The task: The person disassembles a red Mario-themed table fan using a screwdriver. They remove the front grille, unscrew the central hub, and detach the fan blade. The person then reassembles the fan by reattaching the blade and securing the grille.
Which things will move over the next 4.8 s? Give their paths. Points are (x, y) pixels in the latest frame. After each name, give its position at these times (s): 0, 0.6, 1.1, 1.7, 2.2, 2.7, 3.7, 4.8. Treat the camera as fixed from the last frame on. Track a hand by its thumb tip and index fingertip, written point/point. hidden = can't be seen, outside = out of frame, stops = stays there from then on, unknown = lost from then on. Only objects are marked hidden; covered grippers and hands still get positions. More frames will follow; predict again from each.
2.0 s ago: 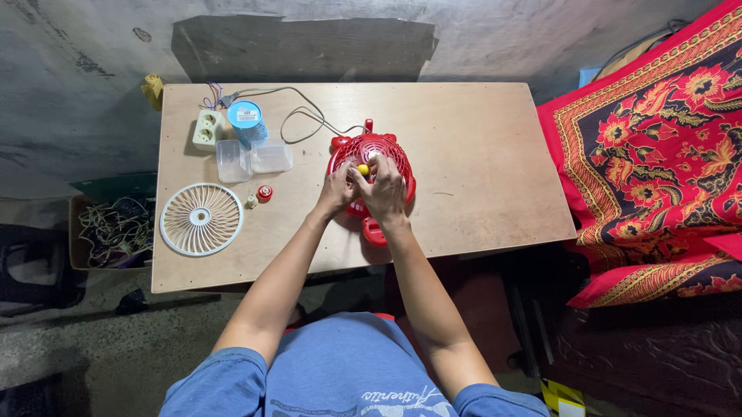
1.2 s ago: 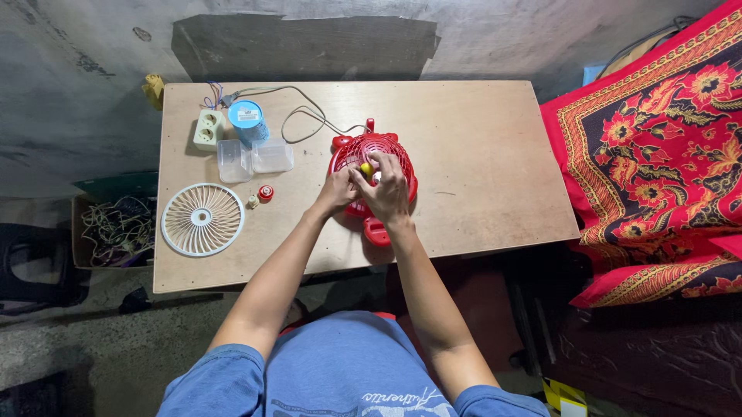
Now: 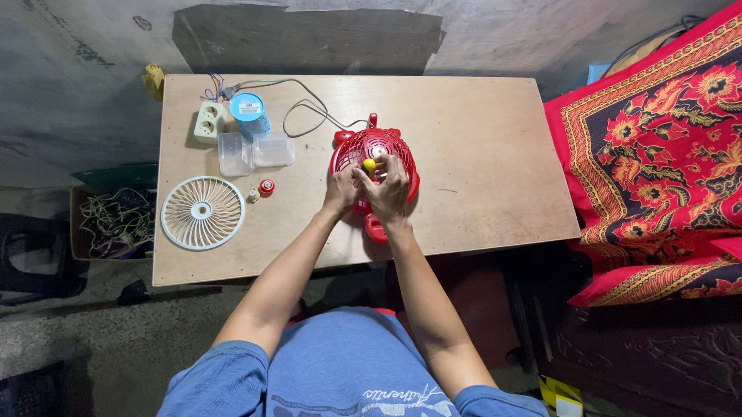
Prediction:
yellow and black screwdriver: (369, 167) (378, 160) (402, 149) (436, 133) (423, 126) (416, 130) (384, 161) (375, 172)
left hand: (372, 177)/(363, 171) (363, 191)/(364, 170) (370, 180)/(375, 173) (396, 169)/(399, 160) (388, 189)/(389, 167) (381, 187)/(382, 171) (383, 185)/(384, 180) (385, 189)/(374, 178)
right hand: (356, 170)/(376, 160) (378, 166)/(384, 145) (408, 143)/(433, 128) (429, 129)/(437, 129) (416, 125)/(426, 118) (409, 131)/(417, 124) (380, 157)/(391, 168) (371, 171)/(387, 174)

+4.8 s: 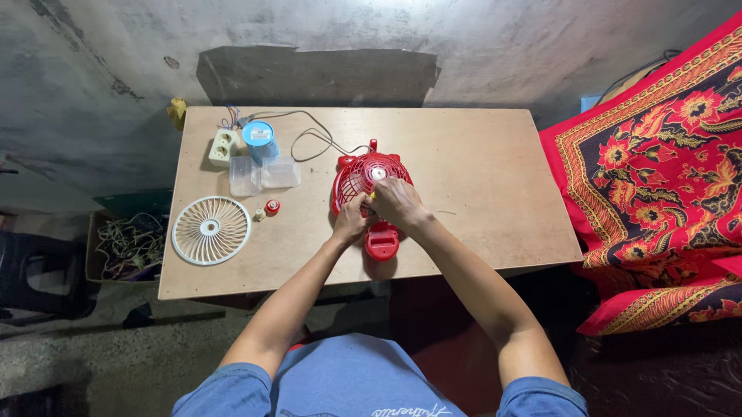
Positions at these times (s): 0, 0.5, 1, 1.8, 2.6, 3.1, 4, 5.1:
left hand: (382, 215)/(372, 204) (373, 216)/(378, 214) (377, 204)/(370, 199) (374, 205)/(376, 191) (376, 211)/(378, 205) (379, 214)/(374, 190) (380, 205)/(372, 193) (381, 210)/(378, 182)
right hand: (368, 197)/(383, 200) (379, 202)/(370, 199) (362, 193)/(376, 183) (364, 189)/(380, 174) (369, 201)/(367, 172) (369, 189)/(375, 179) (365, 184)/(381, 181) (371, 191)/(374, 176)

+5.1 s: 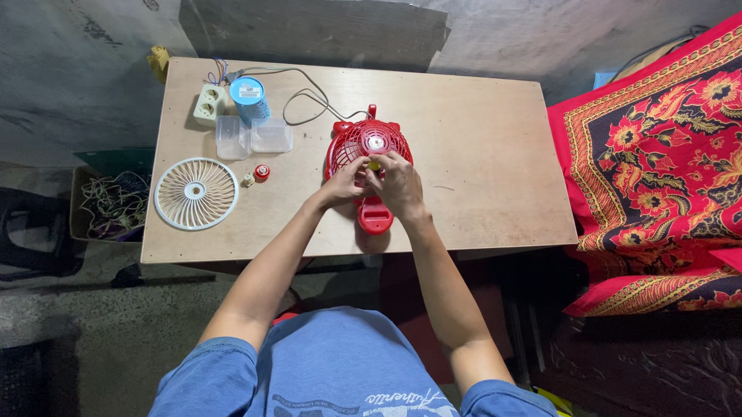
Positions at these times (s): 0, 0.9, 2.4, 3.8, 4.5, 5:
left hand: (377, 193)/(377, 162) (376, 196)/(373, 174) (366, 189)/(374, 180) (373, 194)/(373, 168) (370, 187)/(374, 177) (368, 192)/(377, 174)

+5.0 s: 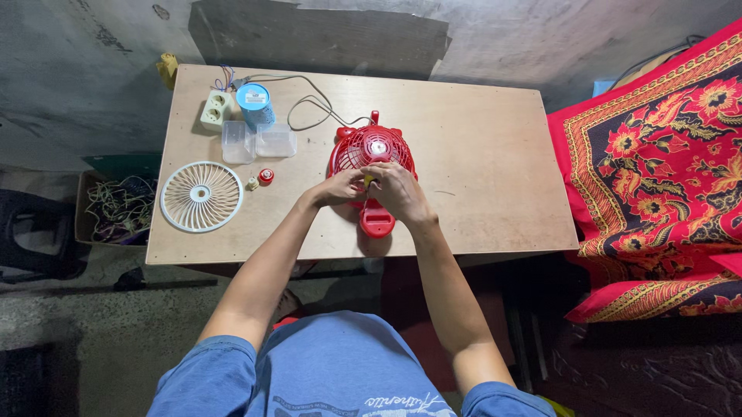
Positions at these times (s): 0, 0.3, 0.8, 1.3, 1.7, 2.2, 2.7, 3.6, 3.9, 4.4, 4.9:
left hand: (369, 197)/(378, 179) (375, 192)/(377, 175) (372, 198)/(381, 167) (376, 192)/(374, 179) (374, 195)/(381, 159) (378, 192)/(374, 181) (371, 196)/(384, 163) (371, 200)/(385, 158) (372, 194)/(382, 185) (381, 201)/(383, 172) (371, 193)/(381, 182)
right hand: (369, 185)/(362, 168) (361, 176)/(380, 148) (374, 179)/(366, 170) (365, 169)/(378, 161) (371, 183)/(368, 169) (365, 168)/(379, 161) (377, 177)/(367, 171) (371, 180)/(365, 173) (363, 184)/(367, 163) (373, 178)/(377, 173) (377, 187)/(363, 176)

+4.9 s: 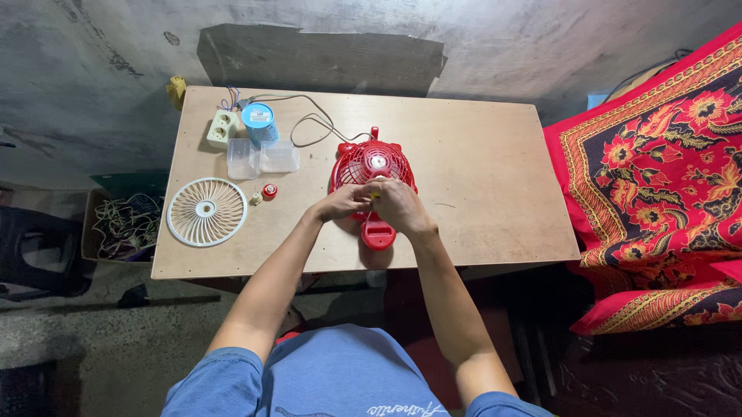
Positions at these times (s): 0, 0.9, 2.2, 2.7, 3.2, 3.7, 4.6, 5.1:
left hand: (371, 207)/(380, 196) (371, 210)/(380, 196) (376, 207)/(380, 194) (378, 211)/(382, 180) (376, 204)/(372, 191) (373, 210)/(382, 173) (380, 215)/(387, 179) (374, 205)/(379, 198)
right hand: (376, 201)/(363, 190) (372, 197)/(359, 186) (366, 193)/(365, 179) (369, 191)/(371, 179) (366, 187)/(378, 177) (372, 198)/(365, 185) (371, 191)/(381, 183) (364, 194)/(372, 182)

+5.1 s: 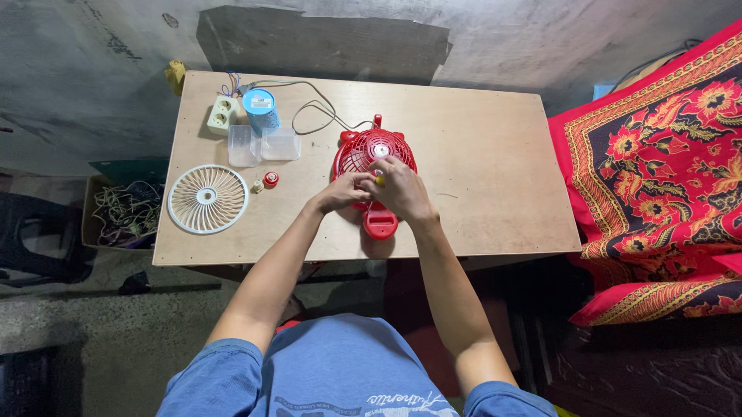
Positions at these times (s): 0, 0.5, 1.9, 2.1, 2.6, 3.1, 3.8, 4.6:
yellow and black screwdriver: (379, 181) (380, 178) (379, 180) (374, 189) (375, 190) (384, 178) (378, 186) (395, 155)
left hand: (374, 197)/(380, 190) (379, 201)/(379, 174) (375, 197)/(379, 188) (383, 201)/(374, 186) (375, 203)/(387, 172) (382, 198)/(379, 181) (370, 200)/(377, 196) (375, 185)/(380, 172)
right hand: (365, 185)/(373, 173) (370, 178)/(382, 175) (369, 181)/(371, 165) (370, 174)/(380, 166) (376, 194)/(367, 181) (370, 175)/(378, 166) (371, 197)/(365, 169) (401, 151)/(405, 136)

